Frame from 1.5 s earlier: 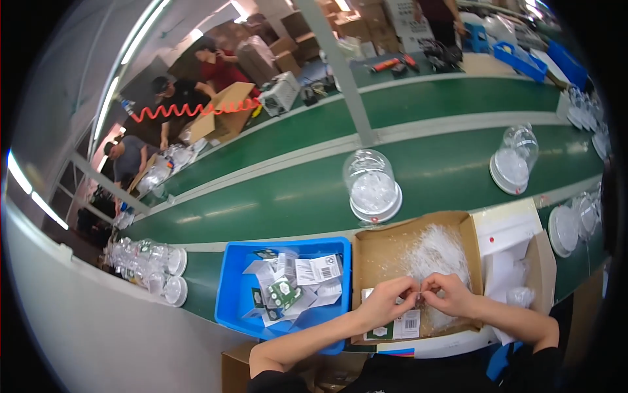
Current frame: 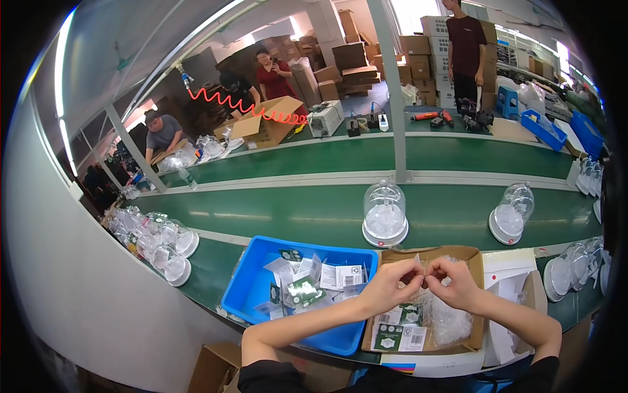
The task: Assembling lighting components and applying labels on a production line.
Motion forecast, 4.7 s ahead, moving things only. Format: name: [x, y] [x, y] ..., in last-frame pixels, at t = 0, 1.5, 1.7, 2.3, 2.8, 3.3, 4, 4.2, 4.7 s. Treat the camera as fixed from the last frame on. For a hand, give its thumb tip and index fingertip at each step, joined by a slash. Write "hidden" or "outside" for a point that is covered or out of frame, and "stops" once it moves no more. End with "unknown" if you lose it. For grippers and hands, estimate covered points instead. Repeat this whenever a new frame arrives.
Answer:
green and white hang tag: [420, 275] [358, 203] [357, 202] [348, 205] [353, 195] hidden hidden hidden hidden
left hand: [421, 278]/[421, 275] [356, 200]/[355, 185] [351, 197]/[355, 185] [344, 199]/[347, 189] [353, 192]/[355, 185] [349, 194]/[350, 189] [340, 192]/[339, 189] [338, 192]/[337, 190] [327, 195]/[328, 191]
right hand: [427, 280]/[428, 274] [370, 181]/[373, 183] [367, 183]/[371, 183] [363, 193]/[366, 194] [360, 192]/[363, 191] [354, 191]/[356, 189] [346, 191]/[349, 189] [343, 192]/[347, 190] [337, 194]/[339, 191]

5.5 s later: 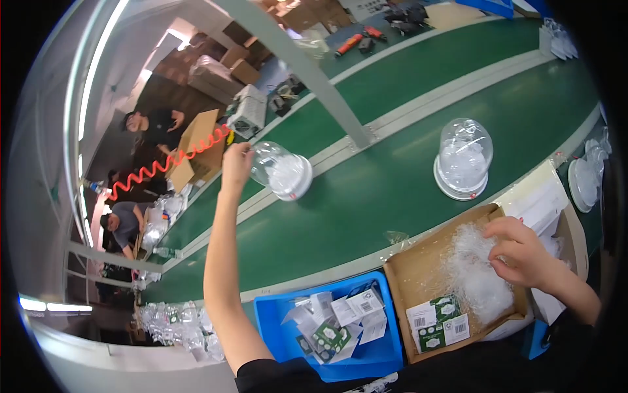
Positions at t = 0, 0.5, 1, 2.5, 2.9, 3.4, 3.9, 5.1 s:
clear dome lamp with white base: [282, 171] [285, 134] [240, 218] stops
green and white hang tag: hidden hidden hidden [394, 314] [386, 319] [399, 281] [394, 189] [386, 198]
left hand: [254, 152]/[252, 147] [266, 120]/[259, 113] [331, 264]/[333, 252] [396, 316]/[397, 287] [380, 290]/[398, 283] [409, 254]/[408, 251] [394, 168]/[389, 161] [382, 181]/[382, 173]
right hand: [494, 264]/[496, 259] [526, 269]/[528, 260] [533, 277]/[534, 273] [410, 314]/[404, 307] [421, 281]/[410, 276] [432, 247]/[428, 241] [411, 158]/[413, 155] [397, 167]/[402, 163]

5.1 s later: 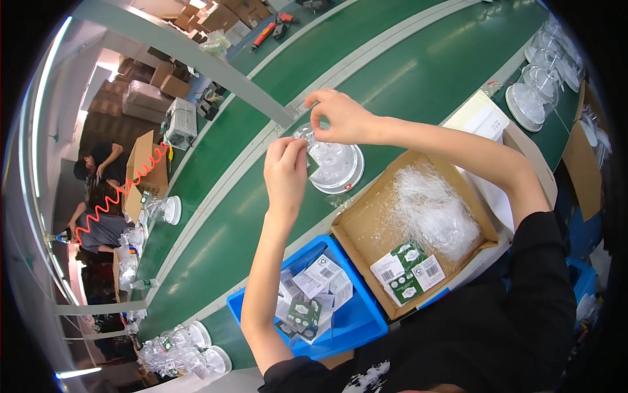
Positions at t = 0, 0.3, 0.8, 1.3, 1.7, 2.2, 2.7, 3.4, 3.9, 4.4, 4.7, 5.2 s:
clear dome lamp with white base: [333, 161] [333, 161] [333, 161] [333, 161] [333, 161] [274, 173] [204, 139] [207, 147] stops
green and white hang tag: hidden hidden hidden hidden hidden [221, 194] [197, 157] [172, 138] hidden hidden hidden hidden
green and white hang tag: [311, 163] [297, 144] [294, 182] [282, 181] [282, 182] [224, 196] [197, 157] [175, 137] [175, 137] hidden hidden hidden
green and white hang tag: [415, 280] [415, 280] [415, 280] [415, 280] [415, 280] [415, 280] [415, 280] [415, 280] [415, 280] [418, 278] [415, 264] [407, 251]
left hand: [305, 149]/[302, 142] [303, 143]/[300, 132] [296, 152]/[292, 146] [286, 155]/[282, 149] [274, 154]/[273, 147] [219, 165]/[219, 163] [187, 136]/[183, 136] [221, 135]/[217, 132] [391, 277]/[389, 258] [409, 281]/[404, 269] [405, 265]/[404, 254] [399, 244]/[394, 237]
right hand: [318, 133]/[322, 128] [310, 142]/[315, 136] [298, 148]/[304, 146] [289, 151]/[297, 148] [289, 153]/[290, 149] [457, 156]/[457, 151] [521, 161]/[523, 159] [542, 178]/[542, 174] [467, 217]/[462, 207] [432, 211]/[435, 207] [421, 212]/[417, 209] [418, 224]/[411, 221]

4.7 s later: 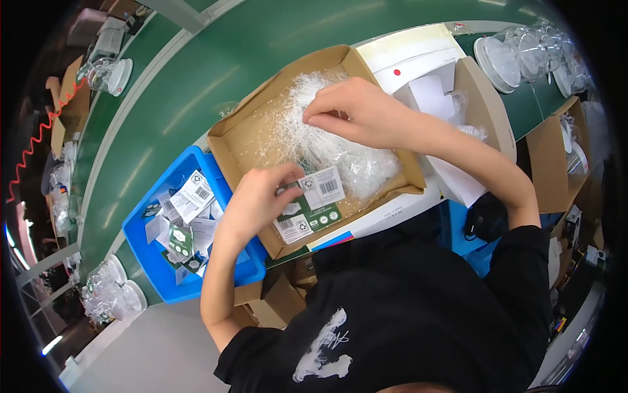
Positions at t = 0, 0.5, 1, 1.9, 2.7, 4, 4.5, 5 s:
green and white hang tag: [308, 193] [295, 173] [309, 203] [278, 160] [274, 132] [292, 200] [301, 181] [299, 192]
rubber band: hidden hidden hidden hidden [217, 141] [248, 132] stops
left hand: [297, 192]/[297, 178] [287, 162]/[283, 154] [300, 197]/[298, 195] [217, 164]/[218, 155] [209, 142]/[208, 134] [287, 184]/[281, 166] [286, 182]/[274, 175] [282, 174]/[282, 175]
right hand: [317, 123]/[314, 120] [314, 141]/[307, 136] [318, 172]/[318, 167] [315, 123]/[313, 130] [320, 111]/[317, 119] [317, 135]/[308, 134] [316, 144]/[308, 142] [323, 181]/[321, 180]

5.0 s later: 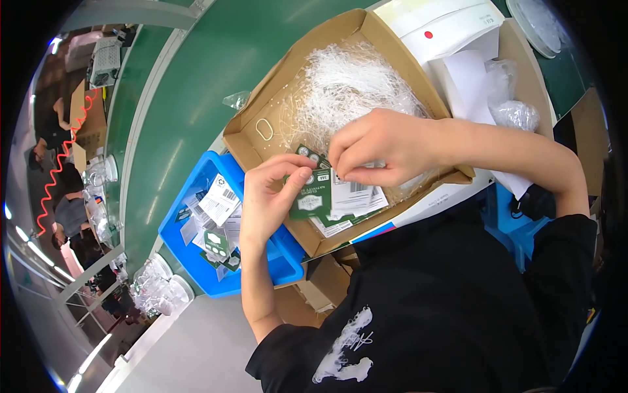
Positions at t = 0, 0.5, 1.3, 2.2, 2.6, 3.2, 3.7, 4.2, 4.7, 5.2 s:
green and white hang tag: [330, 194] [319, 186] [324, 166] [294, 169] [315, 175] [325, 181] [327, 186] [328, 187] [330, 186] [343, 183]
left hand: [310, 171]/[311, 171] [300, 164]/[295, 164] [331, 176]/[310, 130] [283, 167]/[274, 159] [303, 165]/[302, 151] [311, 172]/[306, 161] [317, 174]/[313, 163] [321, 173]/[313, 163] [323, 176]/[316, 168] [334, 175]/[325, 168]
right hand: [355, 180]/[353, 178] [351, 171]/[347, 168] [352, 175]/[343, 170] [327, 172]/[325, 172] [342, 162]/[325, 152] [342, 161]/[338, 155] [344, 168]/[340, 162] [346, 169]/[340, 164] [347, 175]/[341, 167] [355, 167]/[348, 161]

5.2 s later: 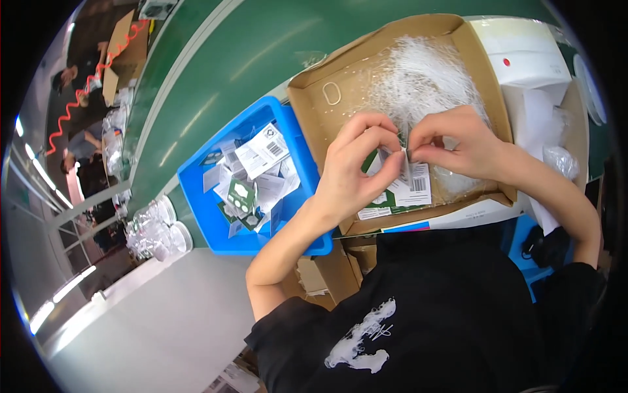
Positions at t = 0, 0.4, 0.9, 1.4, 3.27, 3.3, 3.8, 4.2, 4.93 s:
green and white hang tag: [404, 167] [411, 156] [396, 158] [408, 172] [409, 182] [409, 181] [406, 183] [406, 184] [411, 180]
left hand: [396, 158]/[392, 147] [391, 156]/[387, 151] [386, 155]/[380, 150] [383, 155]/[380, 148] [392, 161]/[389, 142] [393, 161]/[390, 142] [386, 163]/[385, 143] [388, 163]/[388, 134] [393, 159]/[397, 134]
right hand: [420, 156]/[416, 148] [430, 135]/[417, 132] [414, 168]/[401, 167] [412, 143]/[406, 145] [414, 158]/[412, 152] [414, 158]/[412, 152] [410, 166]/[407, 157] [410, 166]/[410, 160] [415, 158]/[416, 154]

